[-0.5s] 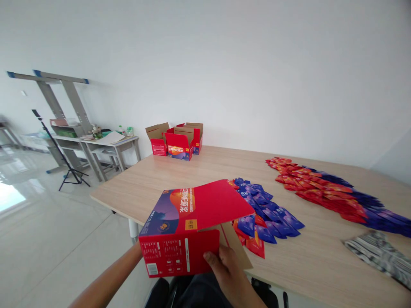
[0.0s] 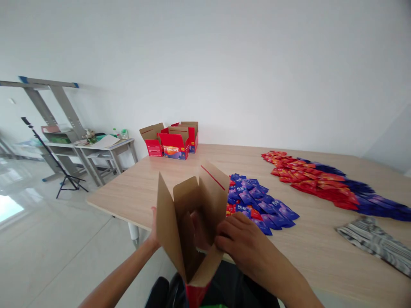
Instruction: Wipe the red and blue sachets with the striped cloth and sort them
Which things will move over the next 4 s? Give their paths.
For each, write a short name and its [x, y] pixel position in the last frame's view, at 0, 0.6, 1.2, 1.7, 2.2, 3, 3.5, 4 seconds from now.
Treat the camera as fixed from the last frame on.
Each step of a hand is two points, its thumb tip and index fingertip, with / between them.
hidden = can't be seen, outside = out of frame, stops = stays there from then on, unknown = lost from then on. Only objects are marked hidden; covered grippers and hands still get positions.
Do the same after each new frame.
red cardboard box: [193, 233] [223, 249] [252, 290] [260, 299] [268, 304] outside [259, 273] [240, 270]
right hand: [225, 240]/[219, 251] [277, 275]/[257, 274] [297, 272]/[274, 257] [251, 289]/[239, 253] [258, 298]/[256, 264] unknown

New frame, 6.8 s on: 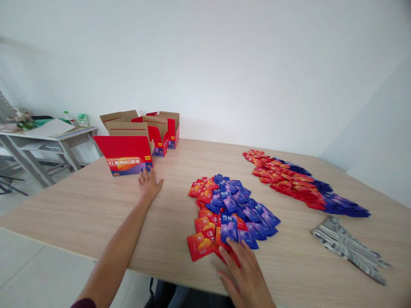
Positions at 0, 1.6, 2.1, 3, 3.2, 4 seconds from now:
striped cloth: [347, 246] [344, 242] [329, 206] [196, 206] [196, 205] [193, 197]
red sachet: [200, 246] [195, 219] [200, 209] hidden hidden [193, 224]
left hand: [162, 178]/[150, 169] [199, 215]/[189, 215] [197, 200]/[196, 206] [187, 203]/[199, 205] [179, 200]/[195, 201] [177, 197]/[192, 195]
right hand: [221, 288]/[216, 266] [322, 239]/[323, 248] [345, 206]/[331, 197] [186, 241]/[189, 223] [182, 229]/[187, 221] [189, 201]/[188, 199]

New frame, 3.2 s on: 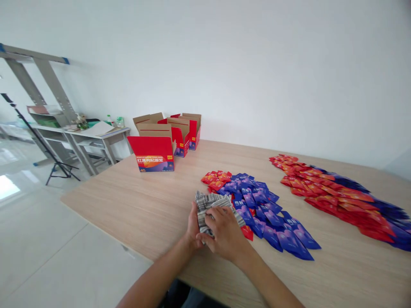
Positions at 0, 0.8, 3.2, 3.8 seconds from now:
striped cloth: [213, 209] [211, 199] [246, 212] [271, 202]
red sachet: hidden [210, 227] [171, 201] [171, 204]
left hand: [196, 200]/[213, 204] [194, 197]/[210, 197] [171, 187]/[169, 187] [221, 207]/[215, 199]
right hand: [198, 231]/[203, 223] [206, 203]/[205, 201] [231, 192]/[233, 199] [252, 181]/[254, 188]

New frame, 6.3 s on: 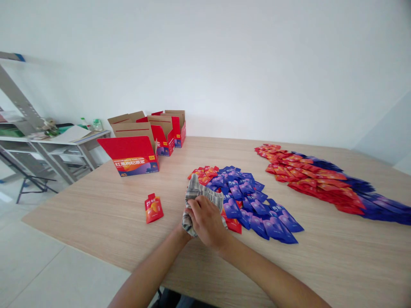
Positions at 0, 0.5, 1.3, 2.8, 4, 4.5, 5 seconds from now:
striped cloth: [200, 200] [206, 201] [202, 203] [197, 202] [194, 194] [201, 214] [197, 206]
red sachet: hidden [206, 232] hidden [159, 197] stops
blue sachet: [231, 208] [231, 208] [231, 208] [231, 208] [184, 197] [201, 189] [184, 199]
right hand: [188, 209]/[187, 206] [199, 196]/[197, 196] [186, 210]/[187, 210] [214, 179]/[211, 180] [175, 236]/[187, 199] [188, 214]/[199, 186] [182, 227]/[181, 203]

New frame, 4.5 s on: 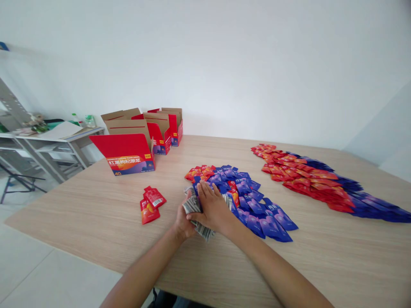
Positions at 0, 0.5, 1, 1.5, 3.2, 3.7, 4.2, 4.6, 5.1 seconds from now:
striped cloth: [198, 214] [194, 206] [190, 198] [186, 194] [189, 214] [191, 197] [183, 193] [193, 204] [187, 206]
blue sachet: [198, 188] [181, 199] [203, 202] [183, 196] [195, 189] [178, 184] [144, 190] stops
blue sachet: hidden [229, 206] [229, 206] [229, 206] [229, 206] [225, 201] [223, 198] [215, 193] hidden
right hand: [185, 214]/[196, 186] [179, 227]/[177, 203] [203, 190]/[195, 189] [194, 216]/[181, 213] [180, 214]/[187, 193] [207, 184]/[213, 172] [221, 204]/[224, 193] [211, 184]/[214, 187] [185, 211]/[188, 191]

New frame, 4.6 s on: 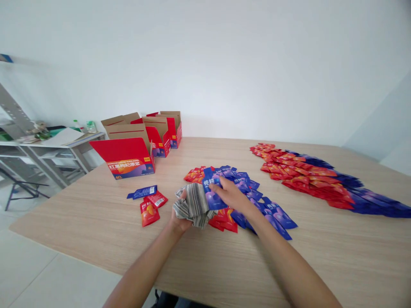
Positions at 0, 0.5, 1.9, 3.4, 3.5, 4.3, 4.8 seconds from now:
striped cloth: [193, 205] [186, 207] [205, 208] [183, 212] [185, 207] [185, 196] [173, 191]
blue sachet: [214, 193] hidden [189, 204] [190, 194] [188, 197] [176, 183] [147, 191]
left hand: [187, 190]/[200, 190] [185, 192]/[194, 191] [189, 203]/[197, 201] [185, 194]/[196, 192] [181, 193]/[189, 191] [181, 187]/[183, 185] [165, 186]/[167, 179]
right hand: [210, 185]/[213, 188] [184, 213]/[187, 193] [181, 215]/[185, 197] [187, 205]/[191, 191] [181, 215]/[187, 196] [203, 192]/[207, 173] [238, 187]/[245, 184]

